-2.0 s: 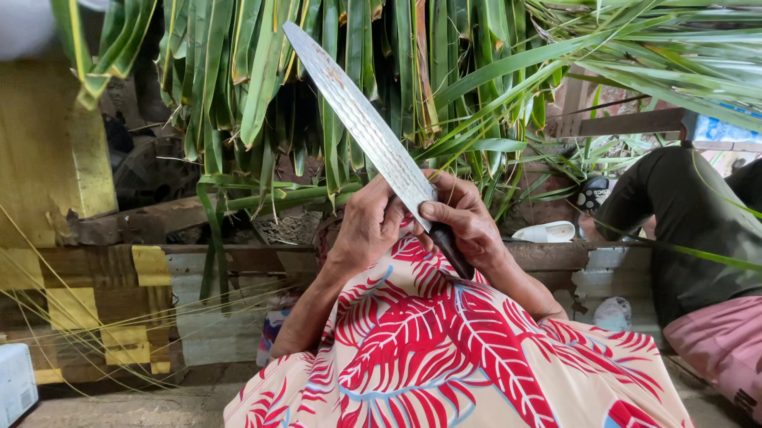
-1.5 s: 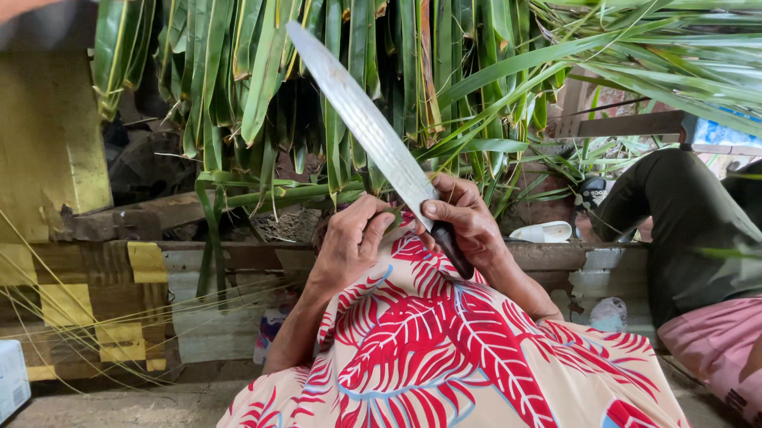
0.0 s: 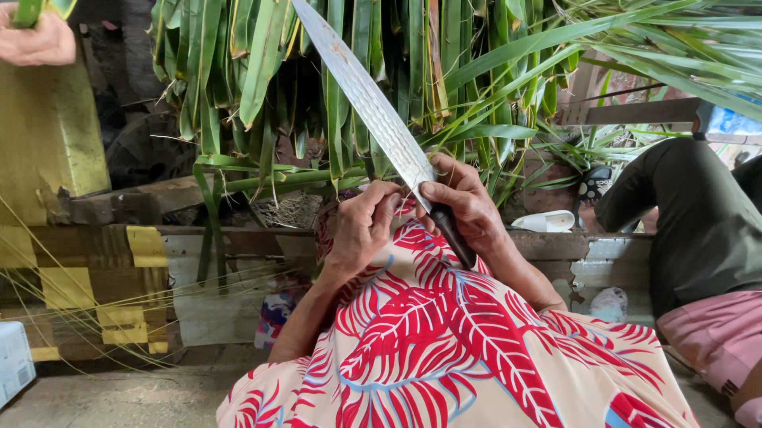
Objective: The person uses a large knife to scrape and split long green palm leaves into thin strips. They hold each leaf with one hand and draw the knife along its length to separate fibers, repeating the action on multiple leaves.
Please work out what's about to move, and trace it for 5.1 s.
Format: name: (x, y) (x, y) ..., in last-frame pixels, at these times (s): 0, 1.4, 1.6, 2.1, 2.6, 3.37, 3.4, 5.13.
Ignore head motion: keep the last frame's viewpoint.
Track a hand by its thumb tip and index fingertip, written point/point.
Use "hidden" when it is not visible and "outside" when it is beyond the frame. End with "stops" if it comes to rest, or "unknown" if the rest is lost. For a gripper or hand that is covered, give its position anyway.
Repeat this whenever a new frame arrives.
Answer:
large knife with black handle: (383, 125) (420, 107) (437, 101) (407, 122) (453, 102) (475, 107) (475, 107) (493, 94)
thin palm leaf rib: (405, 197) (395, 198) (383, 203) (423, 199) (413, 210) (405, 208) (401, 211) hidden
left hand: (395, 196)/(400, 196) (374, 215)/(384, 220) (358, 221)/(369, 226) (420, 196)/(429, 200) (392, 223)/(407, 219) (398, 221)/(405, 226) (394, 224)/(401, 229) (397, 138)/(407, 131)
right hand: (421, 189)/(414, 177) (446, 173)/(440, 153) (453, 165)/(448, 141) (441, 191)/(435, 173) (466, 167)/(459, 145) (476, 168)/(461, 140) (477, 166)/(462, 138) (495, 184)/(487, 135)

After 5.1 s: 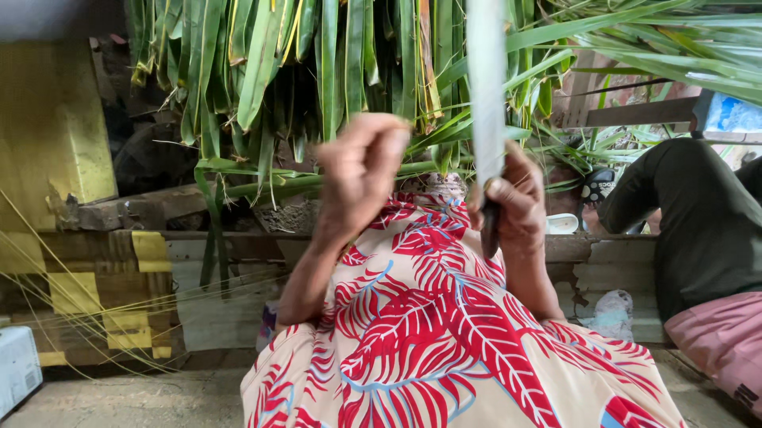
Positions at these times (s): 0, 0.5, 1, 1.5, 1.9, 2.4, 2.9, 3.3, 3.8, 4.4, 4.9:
large knife with black handle: (487, 95) (593, 78) (508, 77) (504, 89) (451, 99) (404, 119) (450, 103) (406, 118) (455, 100) (404, 130) (451, 101)
thin palm leaf rib: (423, 137) (414, 204) (438, 179) (430, 177) (427, 176) (425, 186) (417, 189) (428, 189) (415, 203) (421, 208) (407, 202)
left hand: (392, 138)/(402, 132) (394, 221)/(399, 224) (425, 194)/(431, 195) (416, 188)/(422, 194) (415, 191)/(427, 188) (418, 185)/(425, 183) (400, 203)/(409, 196) (425, 192)/(433, 193) (401, 218)/(412, 220) (410, 213)/(415, 232) (390, 218)/(399, 222)
right hand: (491, 184)/(483, 136) (563, 125)/(570, 92) (506, 152)/(506, 130) (499, 154)/(500, 136) (463, 173)/(459, 151) (439, 190)/(426, 162) (466, 172)/(458, 153) (443, 192)/(432, 173) (467, 175)/(457, 156) (449, 200)/(434, 185) (465, 174)/(453, 154)

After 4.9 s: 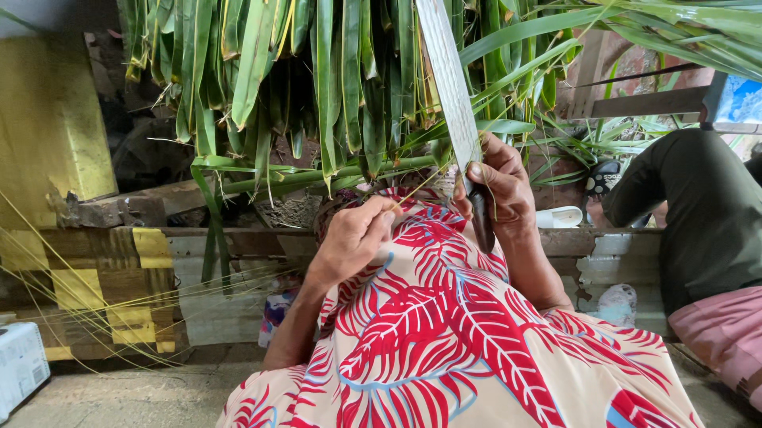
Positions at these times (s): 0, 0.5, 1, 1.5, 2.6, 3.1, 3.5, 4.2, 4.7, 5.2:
large knife with black handle: (452, 95) (398, 128) (436, 96) (411, 114) (468, 101) (419, 118) (434, 113) (418, 117) (460, 111) (469, 103)
thin palm leaf rib: (407, 199) (421, 198) (402, 196) (421, 190) (403, 203) (429, 186) (420, 191) (431, 185) (409, 202) (419, 198)
left hand: (390, 215)/(400, 218) (413, 195)/(425, 195) (383, 213)/(394, 215) (412, 197)/(422, 199) (386, 216)/(393, 218) (428, 180)/(438, 182) (406, 202)/(415, 204) (427, 188)/(436, 188) (392, 217)/(404, 219) (399, 209)/(412, 201)
right hand: (466, 170)/(454, 150) (442, 192)/(429, 176) (458, 176)/(447, 155) (449, 189)/(434, 171) (476, 166)/(460, 138) (449, 189)/(434, 162) (459, 184)/(439, 155) (451, 193)/(434, 170) (474, 178)/(453, 145) (476, 176)/(461, 141)

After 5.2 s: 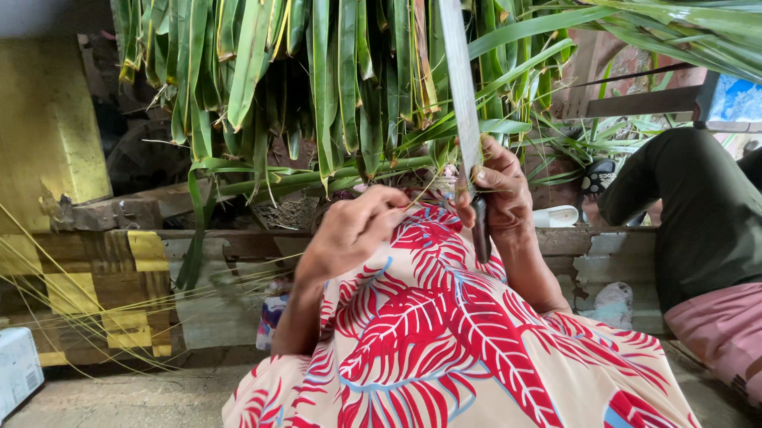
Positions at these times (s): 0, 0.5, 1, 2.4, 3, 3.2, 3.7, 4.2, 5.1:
large knife with black handle: (466, 105) (440, 111) (465, 111) (479, 107) (588, 74) (565, 80) (384, 155) (353, 127) (364, 168)
thin palm leaf rib: (417, 200) (439, 185) (426, 193) hidden hidden hidden hidden hidden hidden
thin palm leaf rib: hidden hidden hidden (418, 145) (400, 217) (374, 186) (227, 251) (212, 189) (338, 196)
left hand: (396, 211)/(410, 203) (436, 194)/(444, 180) (418, 211)/(421, 222) (394, 162)/(407, 173) (370, 237)/(367, 246) (346, 216)/(345, 218) (209, 260)/(224, 253) (123, 224)/(118, 212) (321, 207)/(334, 206)
right hand: (474, 177)/(458, 143) (459, 184)/(456, 150) (472, 173)/(451, 134) (484, 177)/(466, 129) (569, 113)/(573, 62) (552, 122)/(544, 74) (445, 221)/(416, 180) (404, 195)/(380, 180) (423, 220)/(406, 199)

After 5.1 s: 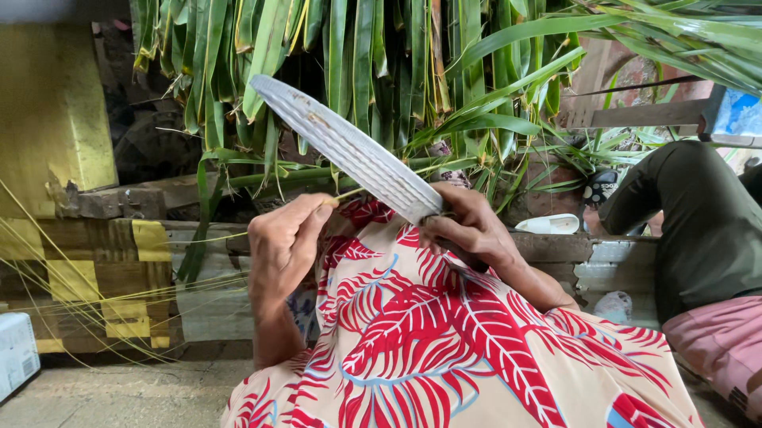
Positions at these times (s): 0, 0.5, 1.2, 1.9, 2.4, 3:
large knife with black handle: (369, 169) (356, 161) (360, 121) (375, 121) (393, 119) (377, 138)
thin palm leaf rib: (343, 196) (305, 205) (380, 191) (396, 195) (399, 194) (403, 191)
left hand: (325, 206)/(338, 205) (272, 242)/(291, 243) (366, 210)/(378, 215) (384, 201)/(392, 218) (387, 203)/(393, 214) (405, 189)/(411, 192)
right hand: (425, 222)/(409, 201) (406, 217)/(377, 183) (392, 185)/(385, 160) (425, 185)/(418, 174) (445, 176)/(435, 158) (423, 202)/(407, 179)

